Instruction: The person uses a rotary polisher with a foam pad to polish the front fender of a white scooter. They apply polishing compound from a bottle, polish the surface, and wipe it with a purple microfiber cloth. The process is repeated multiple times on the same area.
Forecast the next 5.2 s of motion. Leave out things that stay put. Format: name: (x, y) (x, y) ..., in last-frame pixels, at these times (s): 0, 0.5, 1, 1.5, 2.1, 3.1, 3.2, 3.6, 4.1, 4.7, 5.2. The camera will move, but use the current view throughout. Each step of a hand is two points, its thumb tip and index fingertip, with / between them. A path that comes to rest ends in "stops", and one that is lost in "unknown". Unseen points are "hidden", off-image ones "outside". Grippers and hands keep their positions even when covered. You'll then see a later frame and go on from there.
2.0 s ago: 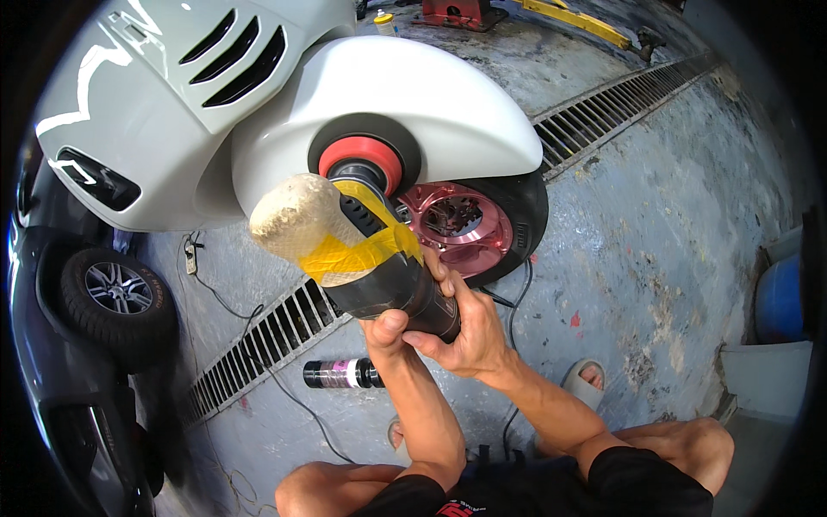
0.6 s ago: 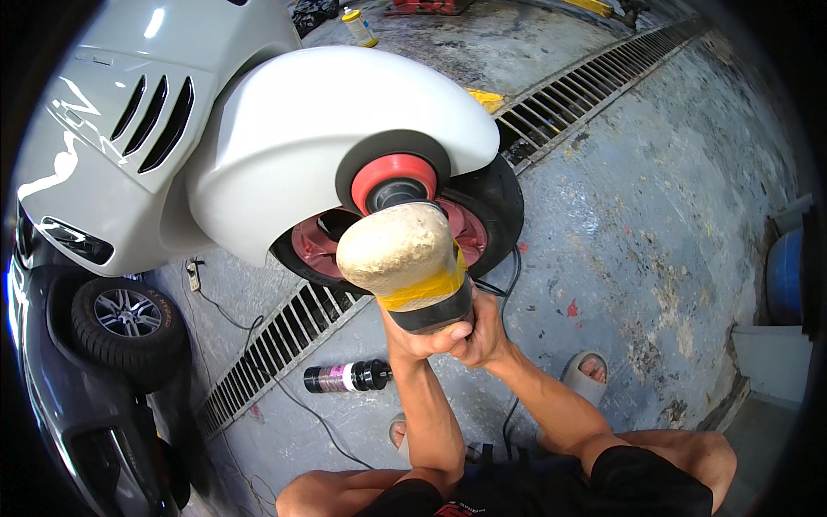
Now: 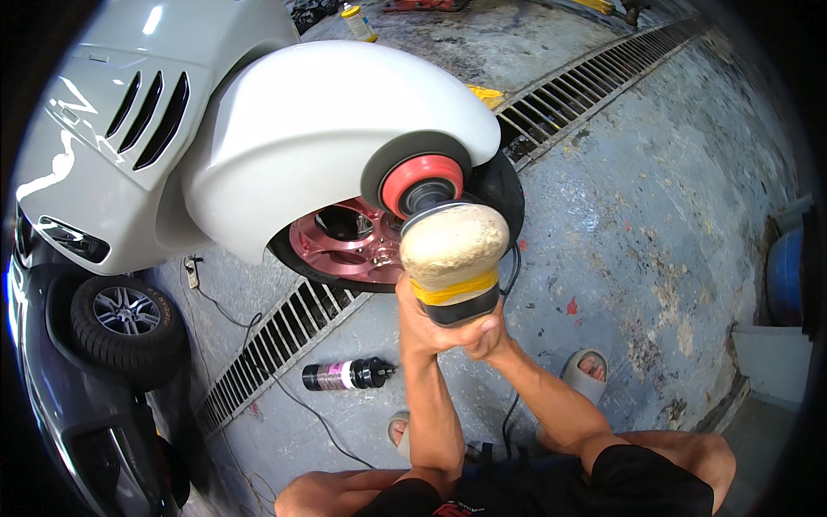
rotary polisher with yellow tape and foam pad: (447, 252) (447, 247) (302, 262) (400, 217) (329, 229) (260, 275) (261, 279) (263, 293) (262, 298) (240, 308) (228, 312)
left hand: (493, 322)/(457, 245) (479, 325)/(443, 242) (344, 339)/(349, 250) (431, 316)/(397, 224) (351, 318)/(351, 250) (254, 335)/(290, 261) (251, 338)/(290, 261) (257, 340)/(286, 270) (258, 334)/(278, 279) (229, 320)/(250, 278) (219, 318)/(236, 282)
right hand: (456, 341)/(450, 273) (435, 355)/(439, 274) (366, 354)/(394, 284) (409, 338)/(415, 306) (358, 343)/(380, 286) (311, 345)/(337, 300) (312, 345)/(335, 302) (310, 349)/(331, 306) (301, 351)/(315, 301) (281, 361)/(276, 304) (265, 367)/(264, 311)

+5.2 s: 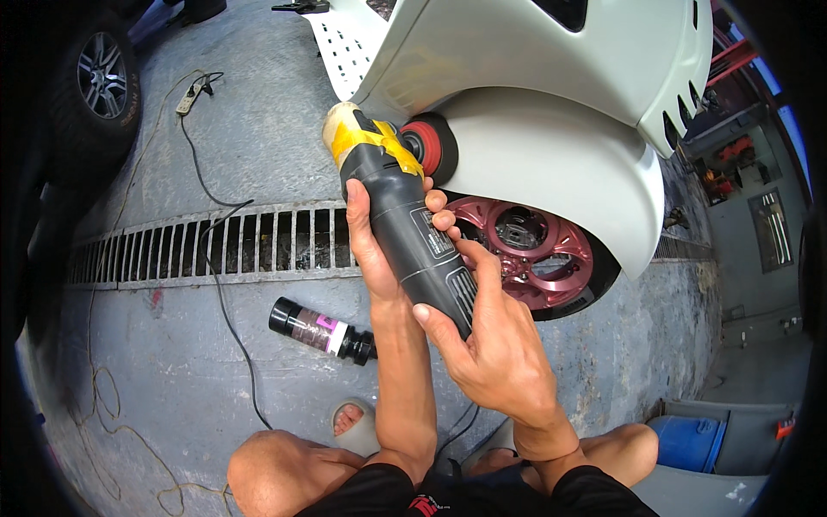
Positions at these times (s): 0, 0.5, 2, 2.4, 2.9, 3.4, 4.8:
rotary polisher with yellow tape and foam pad: (390, 200) (430, 198) (525, 231) (558, 250) (591, 281) (609, 308) (428, 229)
left hand: (334, 188)/(422, 180) (359, 180)/(458, 178) (540, 298)/(557, 240) (589, 327)/(584, 274) (603, 349)/(597, 293) (614, 362)/(609, 302) (413, 276)/(467, 230)
right hand: (430, 309)/(466, 247) (469, 323)/(503, 257) (520, 351)/(547, 296) (526, 347)/(559, 311) (550, 354)/(569, 319) (557, 360)/(558, 322) (440, 308)/(484, 261)

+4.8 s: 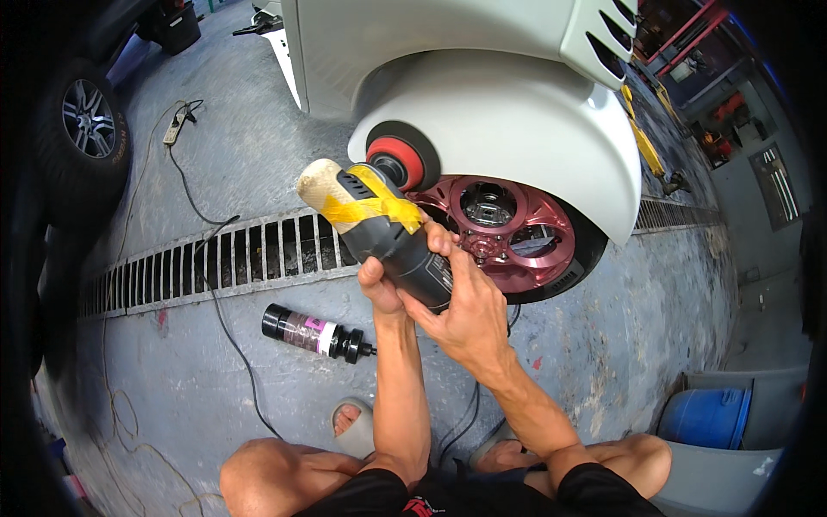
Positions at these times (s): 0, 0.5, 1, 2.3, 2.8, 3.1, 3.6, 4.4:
rotary polisher with yellow tape and foam pad: (381, 217) (377, 212) (459, 193) (477, 274) (401, 310) (410, 326) (406, 319) (439, 346)
left hand: (363, 265)/(423, 213) (344, 250)/(416, 199) (472, 258)/(510, 200) (516, 370)/(530, 272) (271, 313)/(257, 315) (276, 250)/(267, 245) unknown
right hand: (407, 296)/(448, 244) (399, 293)/(448, 235) (460, 294)/(513, 239) (499, 357)/(500, 307) (425, 360)/(424, 314) (427, 362)/(432, 323) (421, 346)/(425, 313) (689, 318)/(679, 247)

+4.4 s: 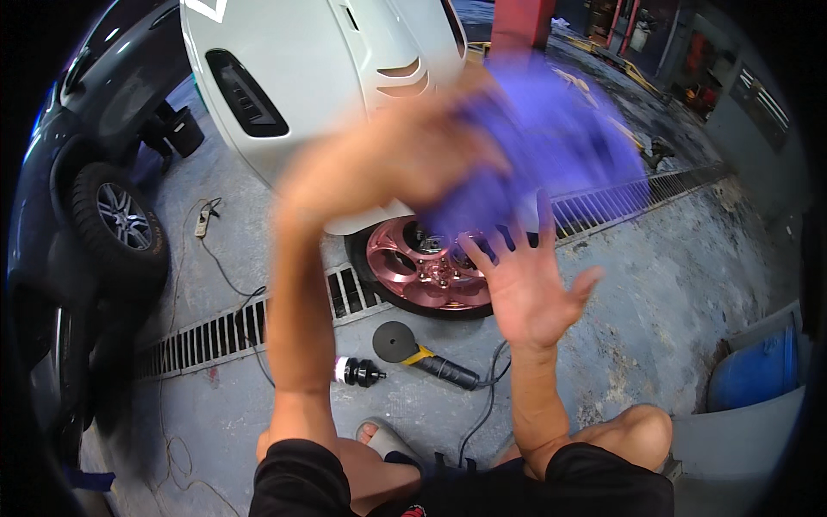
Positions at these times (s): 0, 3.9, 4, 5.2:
purple microfiber cloth: (543, 149) (391, 174) (407, 173) (524, 163)
left hand: (465, 168)/(463, 122) (144, 110)/(168, 78) (143, 112)/(166, 81) (170, 60)/(199, 29)
right hand: (584, 267)/(549, 209) (356, 212)/(341, 186) (379, 213)/(362, 182) (511, 141)/(512, 153)

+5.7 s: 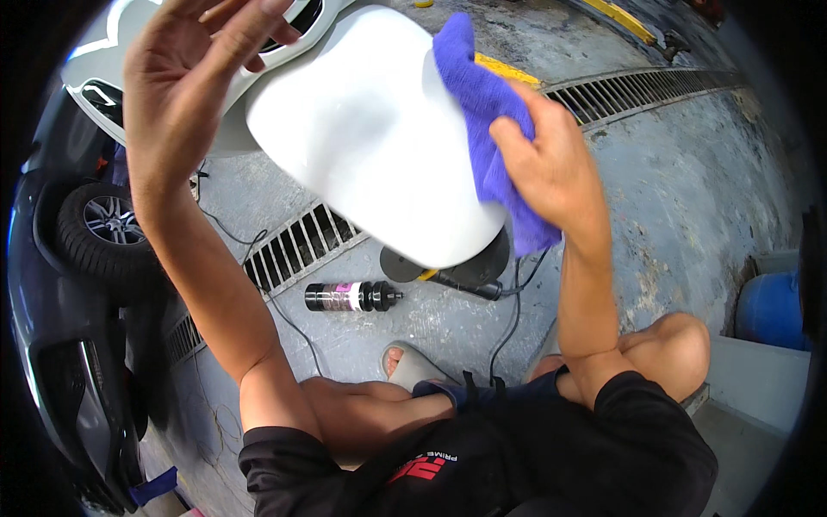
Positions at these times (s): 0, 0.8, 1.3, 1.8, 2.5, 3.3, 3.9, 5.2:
black polishing compound bottle with purple label: (350, 297) (350, 297) (350, 297) (350, 297) (350, 297) (350, 297) (350, 293) (610, 39)
purple microfiber cloth: (488, 129) (555, 101) (254, 187) (319, 132) hidden hidden hidden hidden
left hand: (263, 8)/outside (422, 140)/(342, 43) (263, 113)/(175, 80) (281, 156)/(274, 112) unknown
right hand: (502, 118)/(489, 91) (661, 162)/(609, 116) (509, 174)/(435, 78) (612, 64)/(573, 27) (605, 71)/(575, 45) (637, 113)/(586, 52) unknown

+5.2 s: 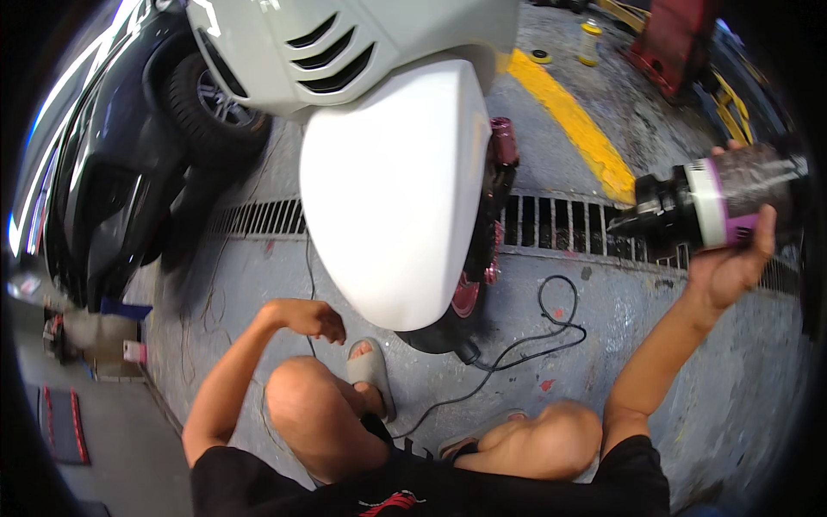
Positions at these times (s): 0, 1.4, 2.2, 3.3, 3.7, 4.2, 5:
rotary polisher with yellow tape and foam pad: (465, 352) (408, 337) (530, 340) (563, 296) (549, 299) (550, 294) (532, 158)
black polishing compound bottle with purple label: (717, 200) (749, 300) (725, 140) (659, 167) (668, 200) (641, 322) (691, 290)
left hand: (344, 340)/(348, 340) (401, 330)/(407, 322) (544, 372)/(532, 331) (580, 307)/(554, 285) (571, 310)/(545, 290) (580, 301)/(560, 281) (594, 206)/(550, 165)
right hand: (761, 211)/(746, 159) (792, 351)/(792, 272) (770, 148)/(723, 77) (672, 158)/(655, 143) (671, 191)/(666, 184) (635, 335)/(652, 289) (531, 265)/(536, 212)

